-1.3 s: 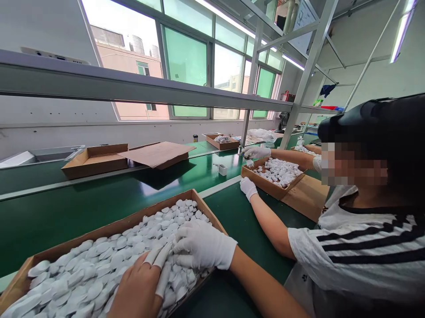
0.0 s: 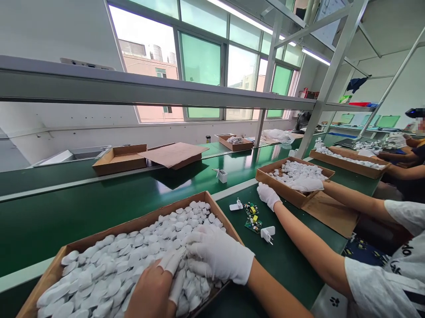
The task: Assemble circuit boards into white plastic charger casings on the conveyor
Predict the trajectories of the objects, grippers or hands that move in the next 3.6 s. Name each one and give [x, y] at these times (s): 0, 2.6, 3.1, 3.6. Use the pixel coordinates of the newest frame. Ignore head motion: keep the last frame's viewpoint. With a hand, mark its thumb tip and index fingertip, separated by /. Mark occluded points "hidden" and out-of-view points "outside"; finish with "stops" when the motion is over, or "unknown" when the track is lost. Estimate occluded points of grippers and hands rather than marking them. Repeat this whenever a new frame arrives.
right hand: [185, 271]/[191, 259] [197, 240]/[190, 236] [190, 269]/[176, 258] [164, 277]/[155, 275]

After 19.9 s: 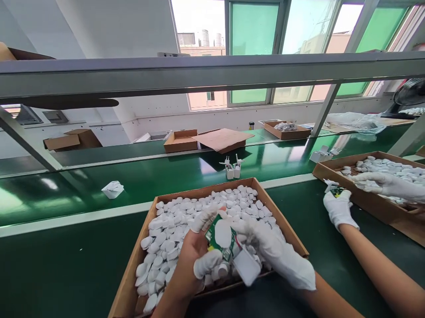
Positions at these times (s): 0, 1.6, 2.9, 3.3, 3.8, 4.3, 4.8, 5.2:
green circuit board wired to white plug: [224, 240] hidden [243, 253] [228, 230] [230, 236] [231, 234] [238, 260] [235, 268]

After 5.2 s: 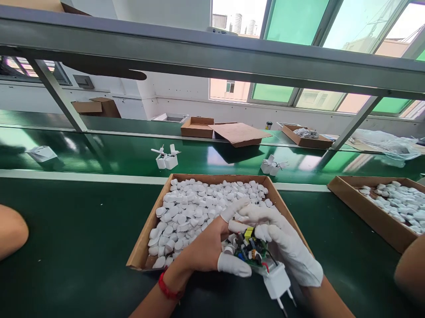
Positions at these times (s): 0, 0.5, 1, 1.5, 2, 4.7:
green circuit board wired to white plug: [249, 249] [247, 257] [247, 258] [266, 257] [274, 250] [257, 276]
left hand: [255, 286]/[247, 196] [236, 293]/[248, 197] [243, 294]/[251, 199] [268, 286]/[263, 191] [272, 271]/[264, 186] outside/[251, 203]
right hand: [262, 227]/[252, 220] [271, 264]/[239, 231] [266, 247]/[244, 232] [278, 247]/[260, 241] [296, 240]/[270, 229] [289, 265]/[243, 252]

